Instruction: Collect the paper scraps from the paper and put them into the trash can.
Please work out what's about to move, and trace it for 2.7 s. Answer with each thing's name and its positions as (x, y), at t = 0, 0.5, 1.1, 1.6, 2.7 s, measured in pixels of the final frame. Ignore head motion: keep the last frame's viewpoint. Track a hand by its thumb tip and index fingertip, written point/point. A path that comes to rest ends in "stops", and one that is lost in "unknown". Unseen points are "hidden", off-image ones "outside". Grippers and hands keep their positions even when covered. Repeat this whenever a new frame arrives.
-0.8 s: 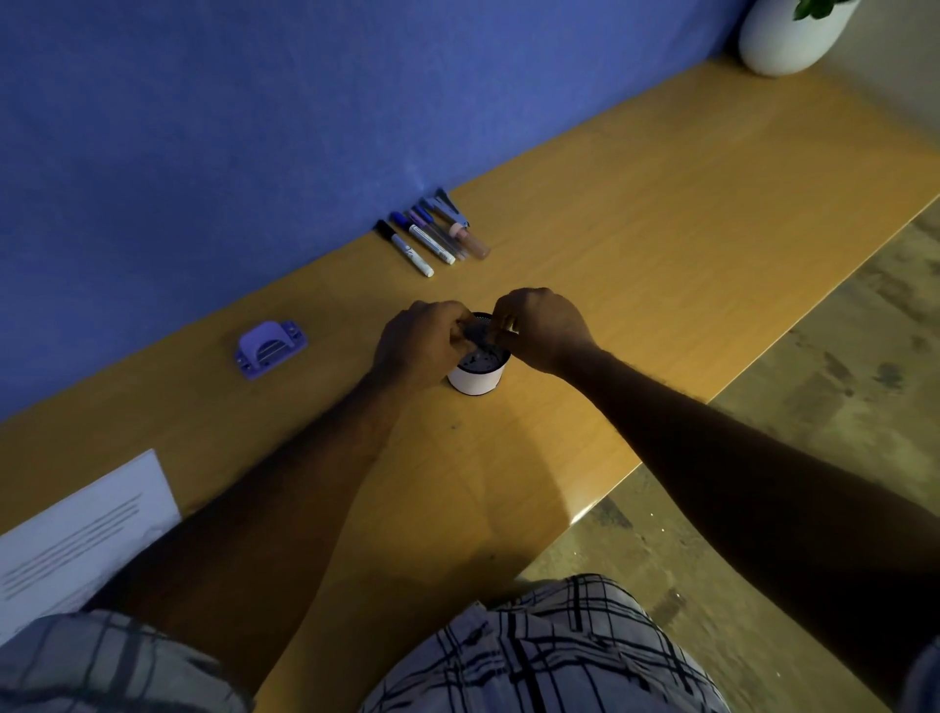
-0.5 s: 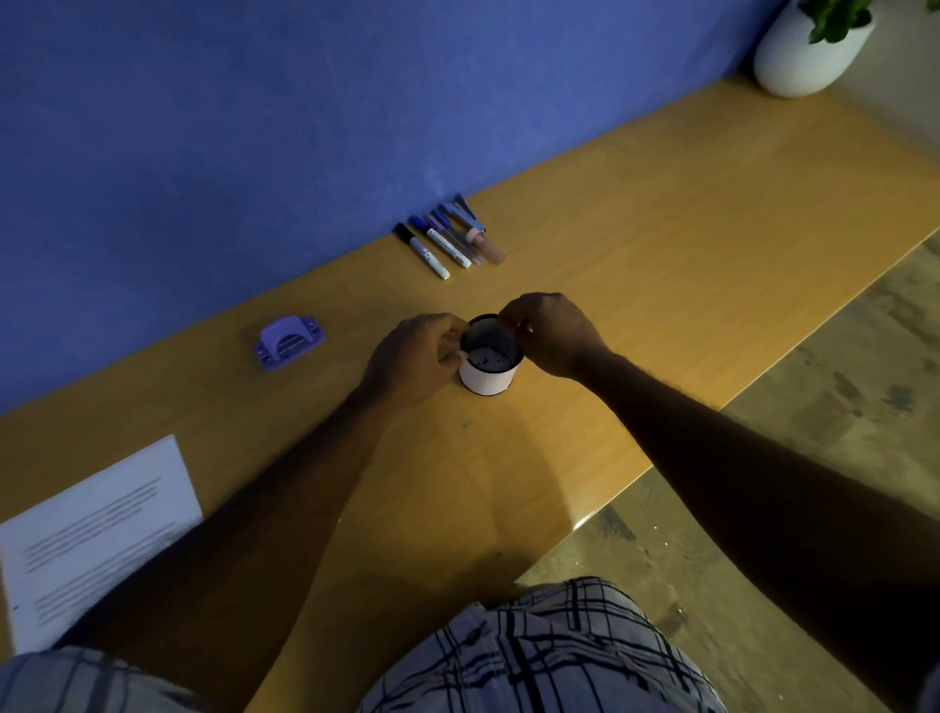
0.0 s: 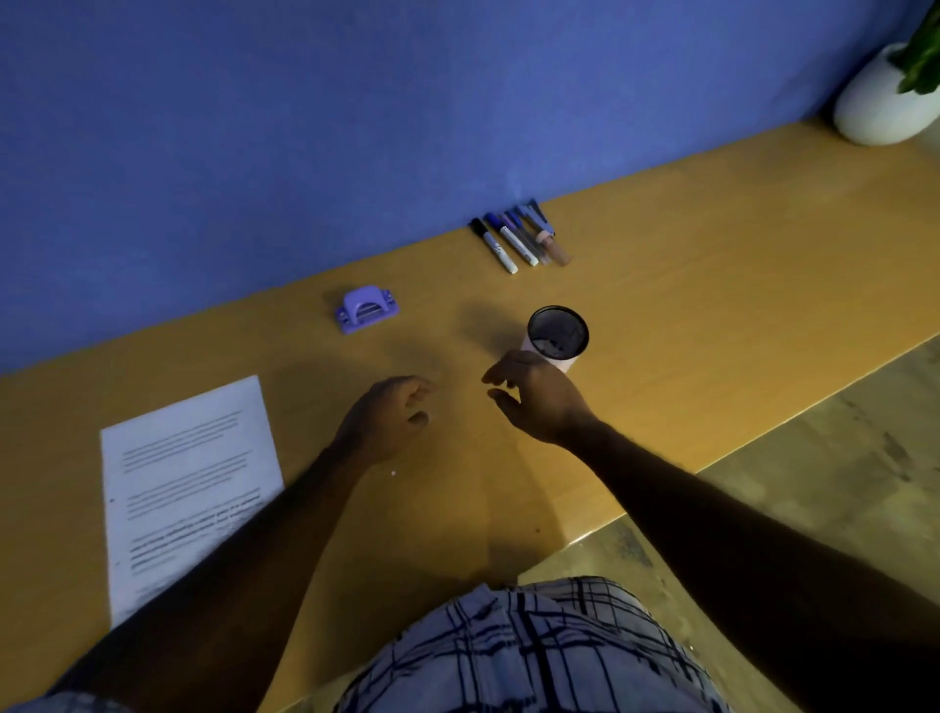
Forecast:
left hand: (424, 416)/(430, 387) (352, 475)/(355, 447) (329, 480)/(328, 463) (342, 469)/(342, 457) (399, 461)/(394, 462)
right hand: (494, 393)/(487, 381) (411, 472)/(415, 462) (392, 472)/(394, 469) (452, 427)/(458, 432) (476, 438)/(482, 438)

